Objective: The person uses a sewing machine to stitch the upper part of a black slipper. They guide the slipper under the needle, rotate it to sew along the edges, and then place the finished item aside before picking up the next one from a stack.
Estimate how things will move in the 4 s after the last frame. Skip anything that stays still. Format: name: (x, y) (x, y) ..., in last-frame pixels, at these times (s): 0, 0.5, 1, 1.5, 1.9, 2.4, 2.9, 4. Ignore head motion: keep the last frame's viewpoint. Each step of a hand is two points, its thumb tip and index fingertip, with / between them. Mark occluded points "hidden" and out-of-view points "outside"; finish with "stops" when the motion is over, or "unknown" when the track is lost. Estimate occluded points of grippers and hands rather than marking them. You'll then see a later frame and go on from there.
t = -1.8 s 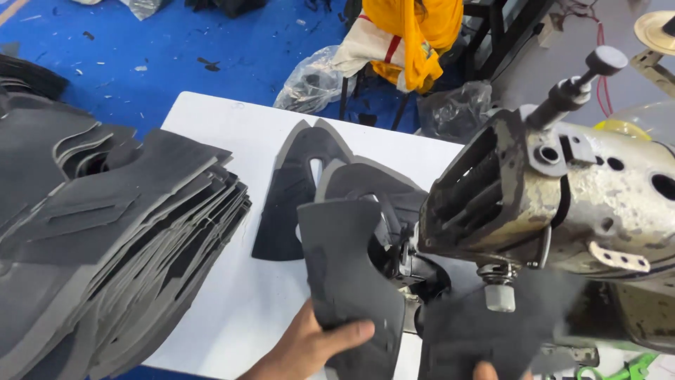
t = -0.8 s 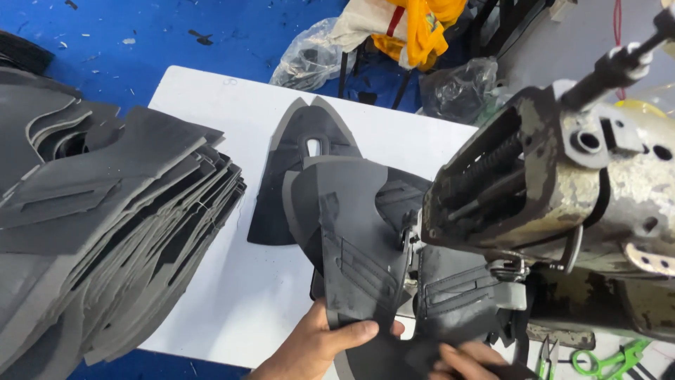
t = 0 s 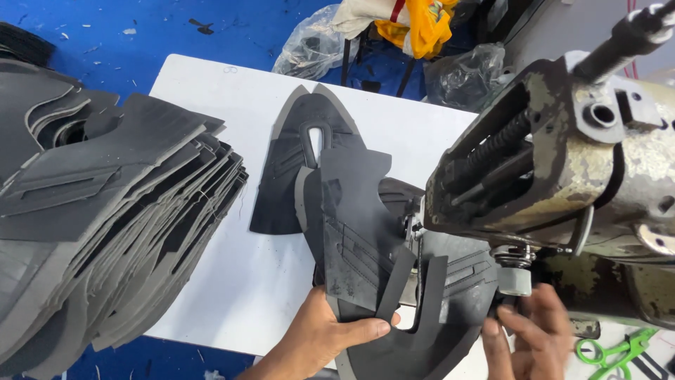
black slipper upper with grey edge: (378, 287) (375, 287) (376, 283) (377, 282) (375, 277) (375, 267) (380, 263) (382, 248)
black U-shaped trim piece: (409, 308) (407, 305) (408, 300) (410, 299) (405, 283) (404, 273) (410, 269) hidden
left hand: (383, 326)/(390, 303) (382, 323)/(387, 297) (383, 314)/(378, 296) (385, 310)/(382, 287) (386, 307)/(383, 282) (386, 302)/(390, 274) (389, 299)/(391, 271) (395, 276)/(395, 260)
right hand: (473, 315)/(486, 305) (422, 336)/(441, 327) (425, 332)/(444, 323) (440, 325)/(459, 307) (396, 276)/(420, 275) (399, 273)/(401, 255) (401, 273)/(405, 255) (404, 251)/(409, 241)

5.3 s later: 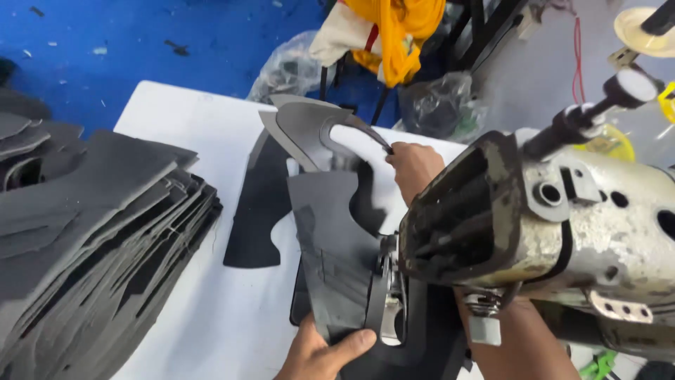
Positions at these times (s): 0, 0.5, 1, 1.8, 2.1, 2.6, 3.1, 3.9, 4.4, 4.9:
black slipper upper with grey edge: (356, 301) (354, 288) (358, 275) (373, 256) (374, 255) (386, 244) (373, 262) (370, 278) (374, 274) (381, 290)
black slipper upper with grey edge: (332, 135) (356, 147) stops
black U-shaped trim piece: (390, 315) (386, 308) (389, 289) (394, 260) (392, 256) (398, 250) (398, 251) (380, 266) (385, 262) (386, 263)
left hand: (370, 324)/(370, 293) (369, 324)/(372, 299) (374, 311)/(376, 296) (384, 284)/(365, 250) (378, 288)/(359, 244) (385, 260)/(374, 211) (394, 241)/(424, 235) (295, 291)/(331, 266) (378, 299)/(373, 281) (374, 267)/(373, 239)
right hand: (389, 160)/(397, 161) (408, 308)/(388, 281) (410, 306)/(378, 275) (401, 304)/(410, 284) (404, 303)/(409, 284) (404, 290)/(412, 275) (393, 285)/(411, 279) (462, 294)/(418, 275) (404, 304)/(402, 284) (402, 293)/(402, 270)

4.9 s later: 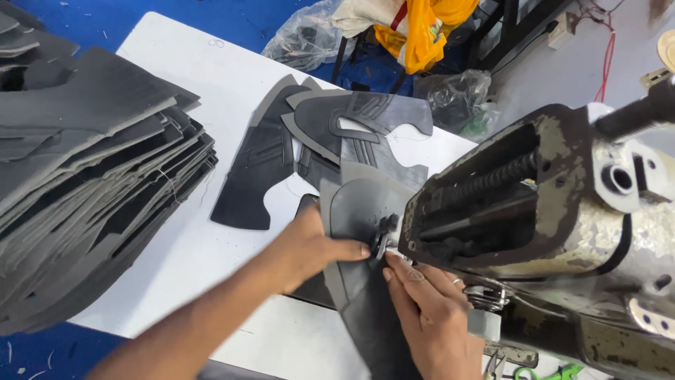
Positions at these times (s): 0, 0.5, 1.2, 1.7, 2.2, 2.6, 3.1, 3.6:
black slipper upper with grey edge: (369, 269) (350, 265) (343, 281) (347, 265) (351, 255) (353, 242) (359, 239) (363, 231)
black U-shaped trim piece: (378, 243) (376, 258) (371, 258) (369, 248) (379, 226) (384, 204) (367, 195) (360, 188)
left hand: (365, 245)/(367, 218) (383, 226)/(389, 206) (368, 260)/(363, 217) (364, 266)/(364, 209) (368, 240)/(366, 186) (374, 216)/(372, 165) (352, 221)/(333, 185) (348, 218)/(327, 189)
right hand: (390, 274)/(393, 251) (379, 281)/(388, 258) (391, 289)/(387, 269) (372, 291)/(384, 266) (373, 281)/(386, 260) (377, 265)/(387, 247) (387, 280)/(396, 259) (388, 297)/(396, 264)

